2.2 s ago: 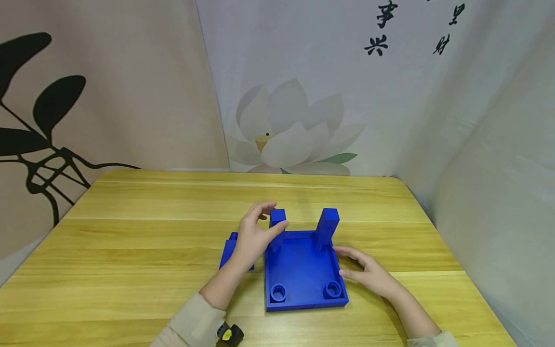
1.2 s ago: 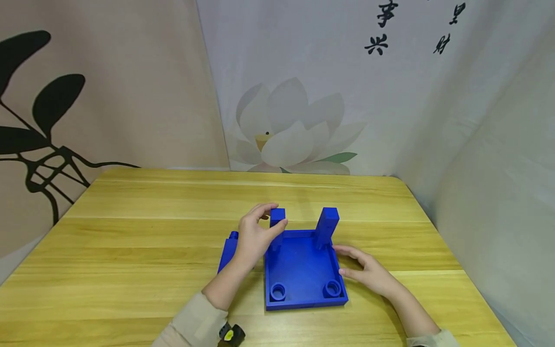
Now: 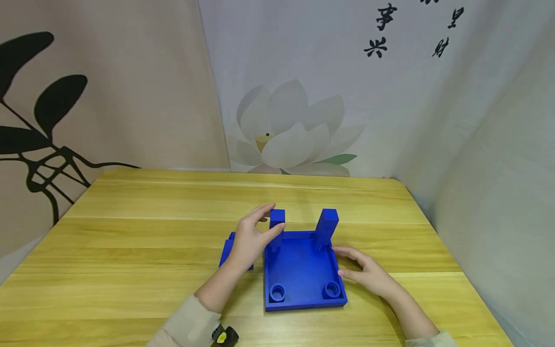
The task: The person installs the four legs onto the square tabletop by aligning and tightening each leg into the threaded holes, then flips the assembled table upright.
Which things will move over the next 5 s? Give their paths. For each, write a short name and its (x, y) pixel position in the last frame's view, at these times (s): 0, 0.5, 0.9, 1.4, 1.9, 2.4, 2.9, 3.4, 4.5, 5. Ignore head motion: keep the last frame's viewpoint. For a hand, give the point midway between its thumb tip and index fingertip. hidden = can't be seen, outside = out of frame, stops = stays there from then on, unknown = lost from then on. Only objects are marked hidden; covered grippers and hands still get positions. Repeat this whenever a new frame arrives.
blue square table leg: (226, 254) (226, 254) (226, 254) (226, 254) (228, 261) (226, 258) (225, 251) (221, 247) (215, 227) (225, 221)
blue square table leg: (251, 266) (251, 266) (251, 266) (251, 266) (251, 266) (251, 266) (242, 246) stops
left hand: (275, 214) (258, 221) (244, 231) (232, 242) (229, 251) (223, 251) (220, 254) (215, 249) (209, 230) (218, 223)

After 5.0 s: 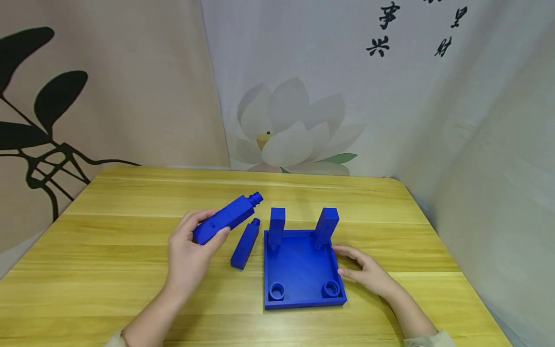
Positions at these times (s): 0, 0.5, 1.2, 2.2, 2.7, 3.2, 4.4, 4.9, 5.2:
blue square table leg: (226, 219) (256, 223) (297, 229) (325, 247) (340, 264) (342, 272) stops
left hand: (219, 221) (245, 223) (287, 217) (325, 238) (343, 252) (347, 262) stops

